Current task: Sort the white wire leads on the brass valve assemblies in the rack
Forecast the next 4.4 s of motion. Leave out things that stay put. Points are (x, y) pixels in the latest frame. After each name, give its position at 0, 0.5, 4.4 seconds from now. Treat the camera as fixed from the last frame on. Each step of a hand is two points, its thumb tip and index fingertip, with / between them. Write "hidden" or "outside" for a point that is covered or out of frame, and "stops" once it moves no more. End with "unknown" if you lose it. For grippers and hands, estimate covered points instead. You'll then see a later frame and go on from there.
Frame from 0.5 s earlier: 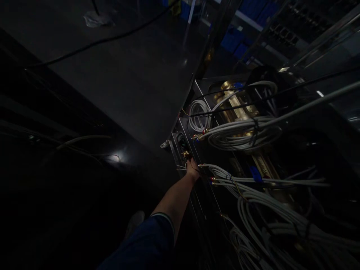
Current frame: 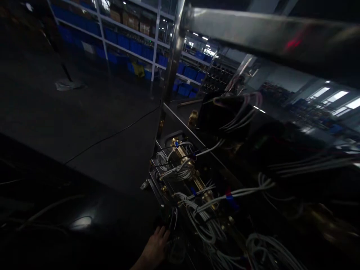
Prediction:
brass valve assembly with black housing and looped white leads: (166, 219) outside hidden
left hand: (161, 248)/(170, 231) outside unknown

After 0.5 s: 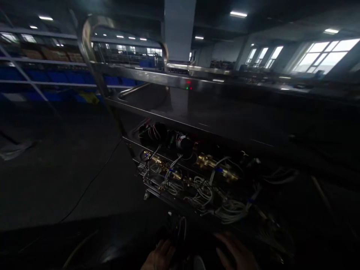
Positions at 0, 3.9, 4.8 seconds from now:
brass valve assembly with black housing and looped white leads: (177, 234) outside outside
left hand: (164, 263)/(176, 250) (306, 262)/(282, 226) (318, 257)/(298, 250)

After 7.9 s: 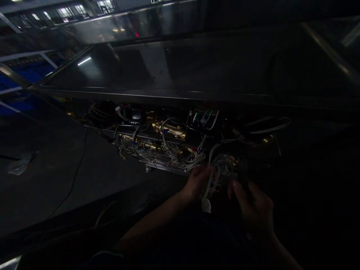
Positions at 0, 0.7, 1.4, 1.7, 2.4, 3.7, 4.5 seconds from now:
brass valve assembly with black housing and looped white leads: (233, 173) (231, 157) (217, 175) (203, 173) (198, 170) (201, 173) (194, 159)
right hand: (235, 180)/(232, 187) (227, 157)/(231, 159) (217, 185)/(214, 181) (200, 181)/(197, 176) (194, 175)/(194, 180) (202, 178)/(200, 182) (192, 158)/(194, 160)

